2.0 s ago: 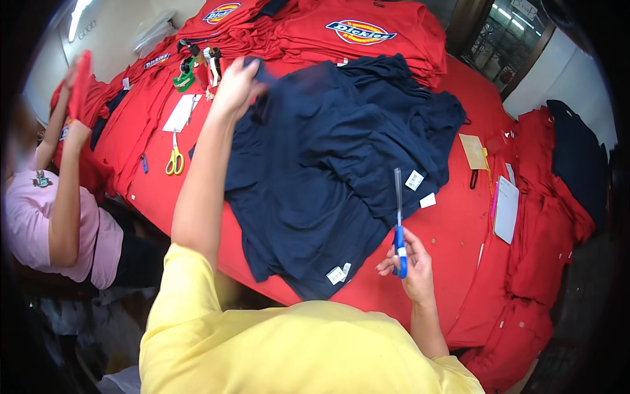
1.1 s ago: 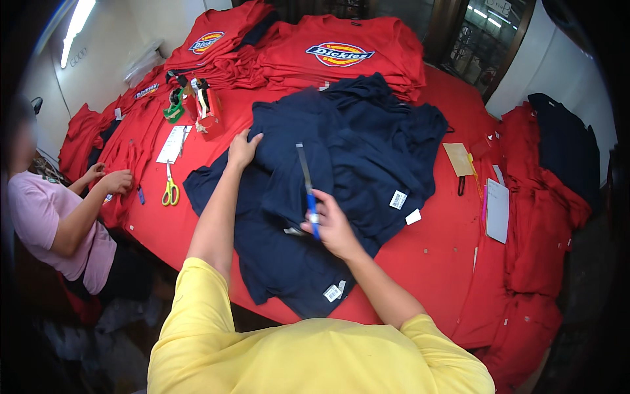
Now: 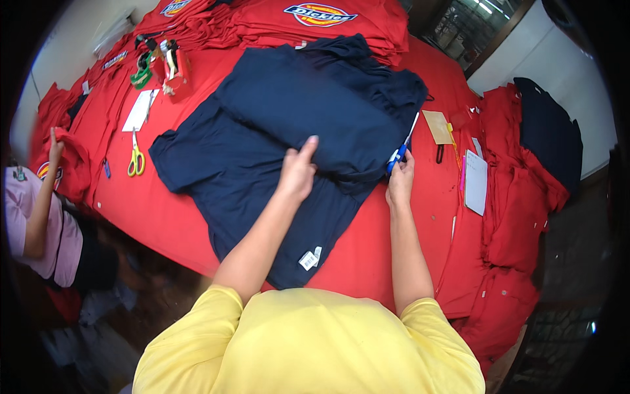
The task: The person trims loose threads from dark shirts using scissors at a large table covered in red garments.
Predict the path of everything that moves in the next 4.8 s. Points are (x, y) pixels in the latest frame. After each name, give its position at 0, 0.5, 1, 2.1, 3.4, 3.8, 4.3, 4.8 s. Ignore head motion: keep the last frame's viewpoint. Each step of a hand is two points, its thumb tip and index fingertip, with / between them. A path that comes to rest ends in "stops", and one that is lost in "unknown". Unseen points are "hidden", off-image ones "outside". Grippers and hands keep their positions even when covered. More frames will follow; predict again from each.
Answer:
blue-handled scissors: (404, 149) (413, 127) (418, 183) (315, 154) (291, 248) (291, 243) (287, 241) (281, 242)
left hand: (314, 139)/(313, 141) (353, 165)/(362, 187) (226, 240)/(219, 250) (218, 202)/(222, 220) (250, 218)/(255, 212) (260, 222)/(263, 213) (261, 231)/(259, 209) (256, 230)/(253, 206)
right hand: (391, 159)/(401, 149) (396, 143)/(409, 129) (403, 197)/(417, 181) (324, 176)/(325, 150) (303, 275)/(305, 245) (304, 268)/(303, 238) (300, 265)/(299, 235) (295, 266)/(291, 235)

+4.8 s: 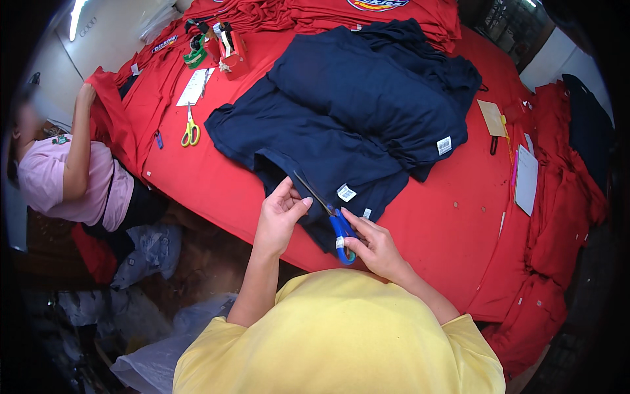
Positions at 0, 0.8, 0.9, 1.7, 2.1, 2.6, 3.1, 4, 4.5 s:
blue-handled scissors: (333, 215) (327, 213) (326, 211) (320, 207) (316, 201) (339, 172) (341, 194) (387, 176) (298, 178)
navy T-shirt: (310, 153) (305, 154) (305, 154) (303, 155) (300, 153) (294, 156) (296, 157) (299, 159) (289, 157)
left hand: (310, 199)/(309, 176) (304, 198)/(304, 175) (305, 198)/(305, 175) (288, 190)/(286, 168) (283, 184)/(277, 163) (318, 197)/(319, 187) (207, 136)/(220, 129) (328, 229)/(330, 222) (288, 250)/(282, 245)
right hand: (345, 240)/(344, 209) (342, 235)/(338, 207) (342, 234)/(338, 206) (335, 226)/(329, 201) (332, 223)/(327, 197) (342, 202)/(343, 169) (357, 216)/(350, 188) (388, 201)/(391, 175) (311, 199)/(302, 171)

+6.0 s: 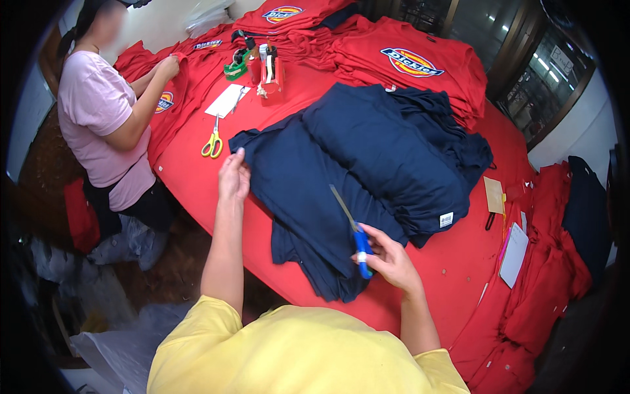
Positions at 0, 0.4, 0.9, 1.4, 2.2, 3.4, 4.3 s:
blue-handled scissors: (357, 231) (312, 177) (306, 172) (308, 173) (308, 177) (318, 241) (391, 250)
navy T-shirt: (310, 197) (317, 195) (314, 195) (315, 196) (315, 198) (311, 195) (382, 155)
left hand: (237, 150)/(236, 153) (265, 148)/(267, 148) (268, 151)/(269, 149) (271, 148)/(271, 151) (265, 151)/(265, 148) (227, 142)/(225, 138) (281, 199)/(273, 203)
right hand: (363, 257)/(361, 227) (321, 205)/(322, 172) (315, 194)/(313, 163) (321, 193)/(316, 169) (320, 201)/(318, 170) (333, 269)/(327, 229) (387, 271)/(398, 245)

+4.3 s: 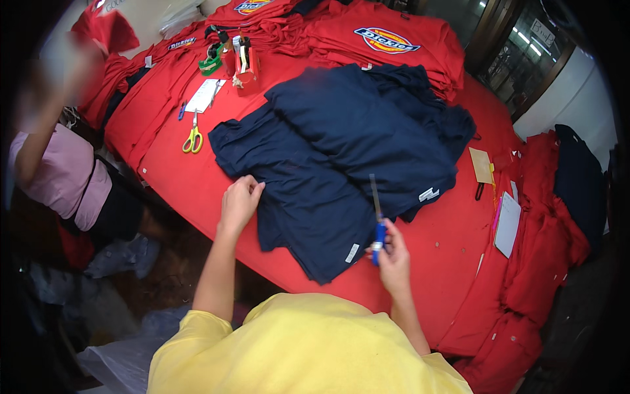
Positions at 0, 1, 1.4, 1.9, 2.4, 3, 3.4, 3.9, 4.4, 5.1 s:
blue-handled scissors: (380, 226) (336, 236) (336, 236) (331, 235) (317, 244) (361, 229) (393, 218) (399, 218) (391, 230) (370, 275)
navy T-shirt: (295, 192) (295, 192) (299, 188) (295, 176) (298, 181) (300, 185) (305, 185) (302, 175) (305, 174) (312, 183)
left hand: (264, 185)/(256, 190) (185, 222)/(186, 222) (219, 146)/(219, 141) (214, 152)/(213, 148) (217, 212)/(216, 213) (286, 219)/(275, 223) (271, 210)/(280, 207) (300, 161)/(315, 162) (306, 216)/(308, 211) (331, 227)/(340, 221)
right hand: (379, 247)/(387, 220) (343, 255)/(343, 230) (343, 253)/(343, 229) (339, 254)/(340, 230) (331, 264)/(327, 240) (364, 251)/(368, 228) (389, 241)/(401, 219) (388, 239)/(404, 218) (378, 252)/(394, 230) (369, 303)/(382, 274)

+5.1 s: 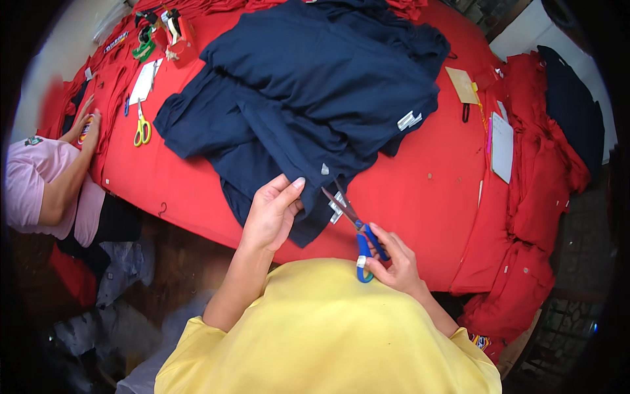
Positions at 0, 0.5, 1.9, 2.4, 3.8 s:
blue-handled scissors: (359, 228) (350, 222) (328, 210) (323, 207) (297, 190)
left hand: (301, 182)/(311, 172) (314, 198)/(317, 184) (296, 188)/(293, 163) (297, 197)/(292, 164) (263, 173)/(261, 153)
right hand: (366, 259)/(373, 224) (360, 250)/(365, 218) (339, 238)/(338, 204) (338, 234)/(331, 202) (315, 214)/(307, 182)

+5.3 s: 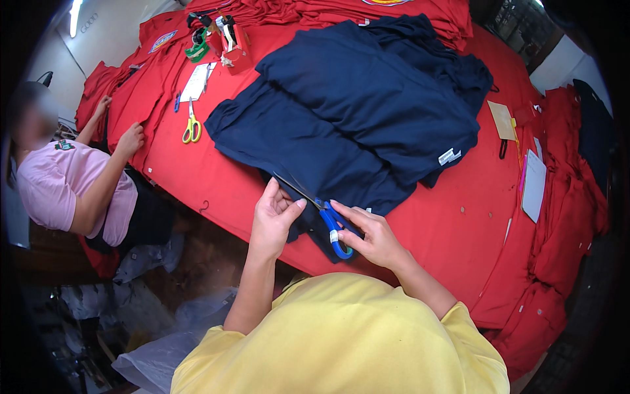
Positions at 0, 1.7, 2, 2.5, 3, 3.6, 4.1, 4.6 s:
blue-handled scissors: (322, 208) (308, 185) (310, 190) (320, 190) (312, 192) (310, 187) (300, 181) (290, 168)
navy T-shirt: (310, 163) (301, 150) (300, 151) (300, 154) (300, 154) (299, 154) (295, 150) (292, 149)
left hand: (304, 201)/(296, 171) (284, 179)/(279, 157) (272, 170)/(272, 154) (274, 171)/(276, 159) (279, 174)/(279, 160) (282, 174)/(281, 160) (274, 168)/(271, 148) (268, 162)/(266, 142)
right hand: (339, 233)/(335, 201) (322, 211)/(318, 178) (325, 217)/(322, 182) (331, 217)/(330, 186) (328, 216)/(324, 185) (326, 212)/(320, 181) (318, 203)/(310, 173) (308, 190)/(300, 163)

